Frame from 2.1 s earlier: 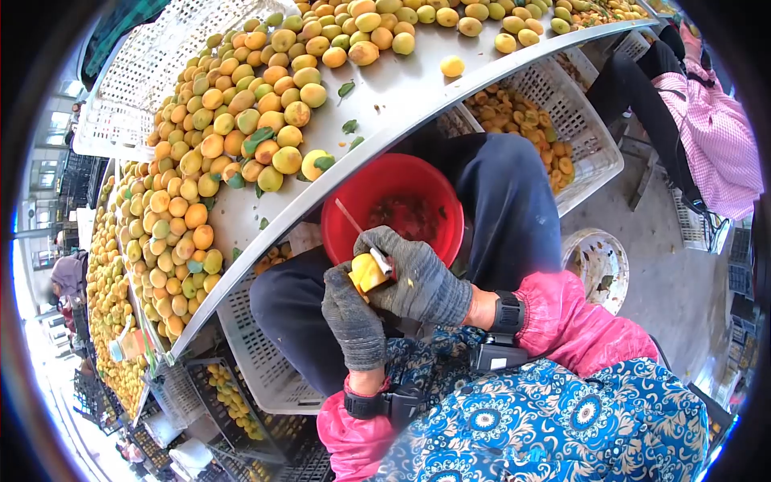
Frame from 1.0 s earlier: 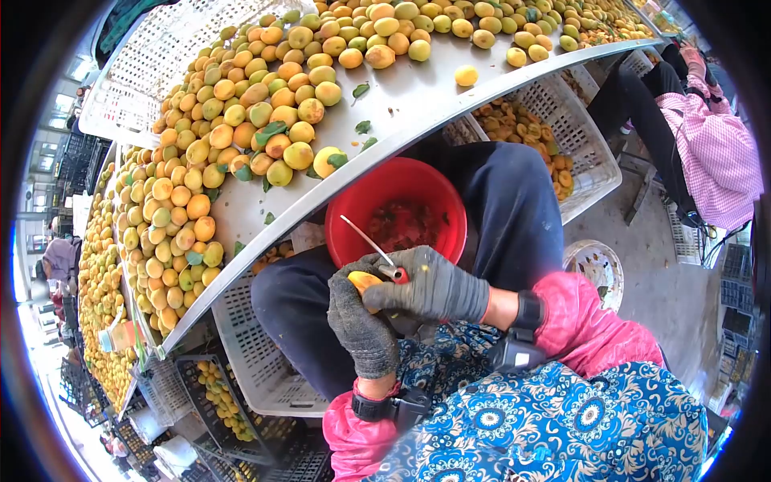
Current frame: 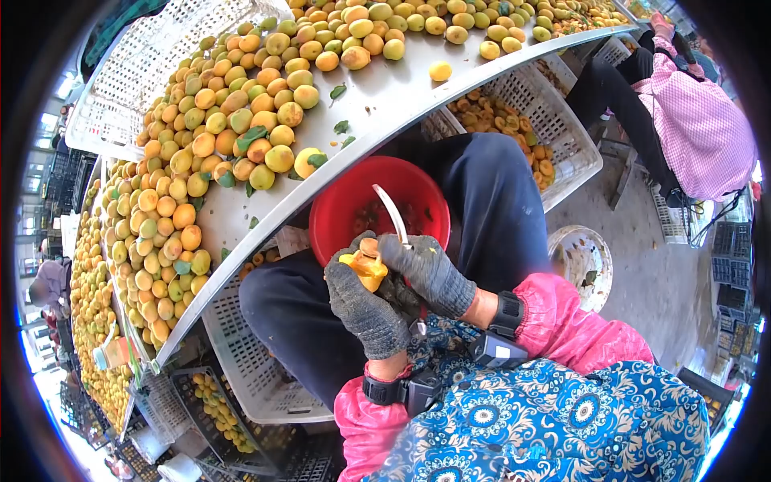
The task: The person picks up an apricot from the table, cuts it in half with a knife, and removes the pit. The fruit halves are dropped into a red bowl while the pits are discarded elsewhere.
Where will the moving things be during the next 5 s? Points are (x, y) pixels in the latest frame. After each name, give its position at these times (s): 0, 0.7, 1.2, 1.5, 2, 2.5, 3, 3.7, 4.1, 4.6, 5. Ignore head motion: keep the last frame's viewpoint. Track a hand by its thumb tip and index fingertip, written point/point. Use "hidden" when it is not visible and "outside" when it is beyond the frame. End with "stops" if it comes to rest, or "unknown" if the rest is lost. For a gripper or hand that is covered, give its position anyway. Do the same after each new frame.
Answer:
curved paring knife: (405, 243) (386, 238) (398, 226) (414, 199) (399, 140) (443, 167) (399, 221) (406, 244) (403, 267) (409, 253) (398, 252)
yellow apricot half: (364, 269) (316, 291) hidden hidden hidden hidden hidden hidden hidden hidden hidden
yellow apricot: (308, 163) (308, 163) (308, 163) (316, 159) (313, 165) (331, 224) (345, 236) (373, 247) (376, 272) (374, 246) (377, 251)
green leaf: (317, 159) (317, 159) (317, 159) (324, 157) (326, 153) (379, 188) hidden hidden hidden hidden hidden
left hand: (331, 267)/(357, 249) (284, 292)/(294, 277) (267, 201)/(261, 169) (307, 171)/(317, 136) (312, 163)/(312, 133) (321, 225)/(335, 204) (321, 237)/(343, 220) (378, 252)/(371, 218) (394, 286)/(384, 247) (399, 265)/(375, 228) (402, 254)/(375, 235)
right hand: (378, 251)/(365, 252) (360, 261)/(358, 264) (383, 243)/(377, 239) (394, 213)/(383, 210) (369, 159)/(366, 139) (394, 191)/(394, 182) (400, 244)/(390, 233) (418, 262)/(404, 248) (418, 286)/(412, 265) (413, 272)/(400, 215) (412, 296)/(391, 210)

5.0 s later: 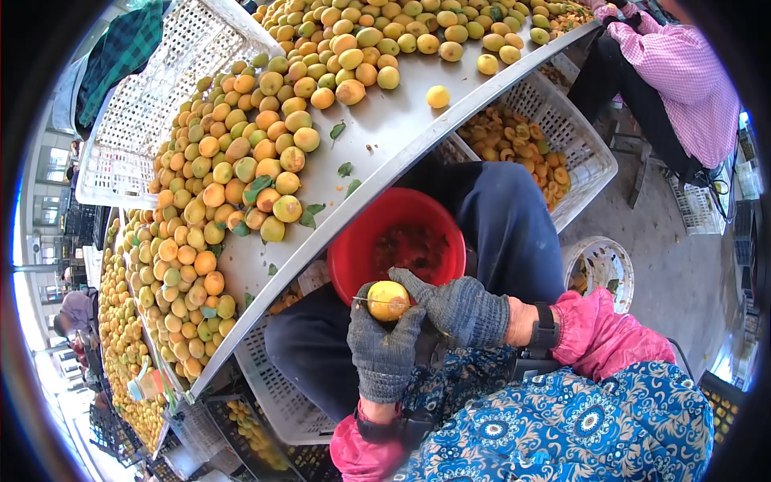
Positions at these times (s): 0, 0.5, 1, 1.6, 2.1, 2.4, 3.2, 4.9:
curved paring knife: (406, 302) (418, 305) (426, 329) (417, 312) (401, 297) (411, 263) (430, 261) (400, 279)
yellow apricot: (388, 300) (402, 305) (410, 329) (399, 310) (382, 303) (387, 307) (389, 317) (357, 324)
yellow apricot half: hidden hidden hidden hidden hidden (389, 284) (408, 275) hidden
left hand: (410, 305)/(383, 288) (420, 307)/(406, 299) (380, 313)/(415, 309) (369, 303)/(398, 300) (363, 302)/(387, 304) (377, 295)/(390, 298) (362, 301)/(396, 281) (351, 315)/(357, 299)
right hand: (423, 340)/(396, 264) (434, 324)/(407, 278) (424, 351)/(397, 306) (397, 327)/(399, 302) (382, 305)/(381, 291) (391, 271)/(391, 289) (413, 265)/(402, 276) (373, 305)/(379, 307)

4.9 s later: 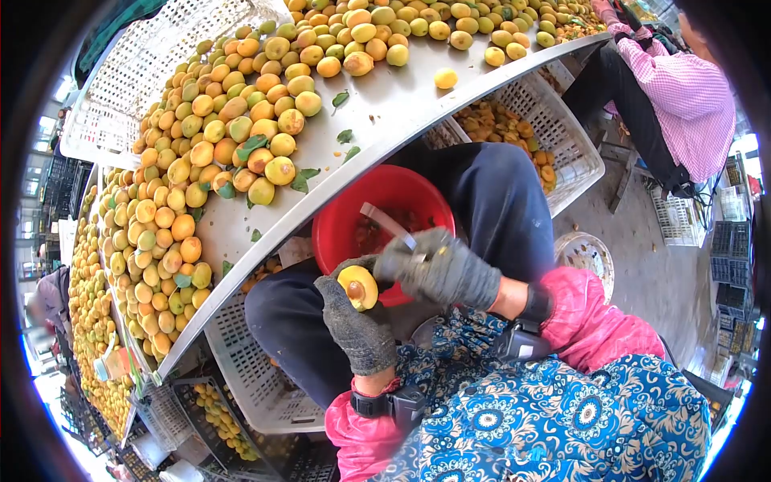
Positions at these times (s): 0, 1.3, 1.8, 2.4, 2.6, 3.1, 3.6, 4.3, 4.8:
curved paring knife: (407, 240) (373, 201) (377, 193) (424, 176) (398, 256) (410, 249) (287, 155) (271, 127) (299, 179)
yellow apricot: (357, 288) (409, 281) (412, 278) (371, 246) (363, 241) (322, 257) (203, 364) hidden hidden
left hand: (351, 278)/(354, 264) (438, 276)/(410, 254) (433, 269)/(413, 250) (368, 239)/(367, 226) (330, 241)/(368, 228) (292, 252)/(318, 232) (193, 357)/(189, 349) (219, 194)/(220, 164) (224, 199)/(228, 180)
right hand: (379, 264)/(381, 270) (348, 225)/(345, 224) (350, 216)/(349, 219) (390, 192)/(390, 182) (382, 265)/(375, 237) (387, 269)/(384, 265) (281, 172)/(287, 162) (271, 148)/(278, 145) (304, 182)/(304, 174)

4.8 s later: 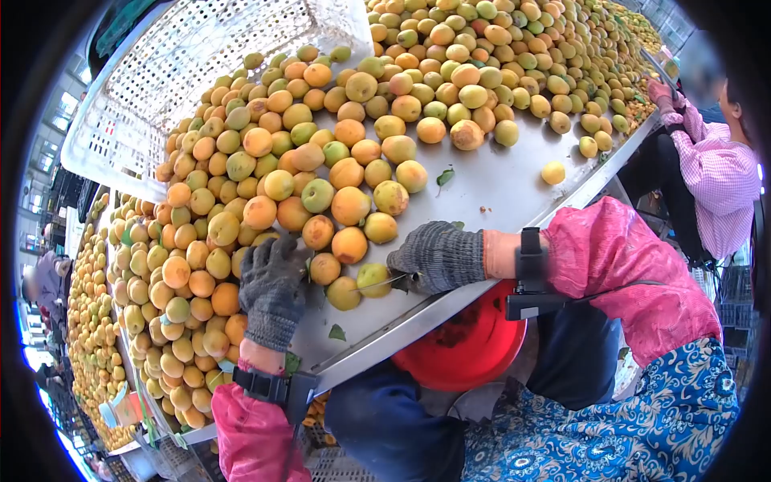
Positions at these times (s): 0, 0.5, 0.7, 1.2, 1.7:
curved paring knife: (404, 276) (453, 175) (460, 207) (442, 251) (436, 194)
green leaf: (445, 177) (435, 191) (435, 190) (435, 190) (434, 202)
bunch of green leaves: (400, 281) (450, 185) (454, 228) (450, 256) hidden
left hand: (297, 282)/(302, 259) (282, 321)/(275, 301) (310, 295)/(307, 257) (308, 287)/(304, 277) (232, 378)/(226, 366)
right hand: (411, 281)/(409, 269) (457, 193)/(456, 186) (463, 220)/(465, 212) (457, 259)/(452, 246) (439, 206)/(440, 193)

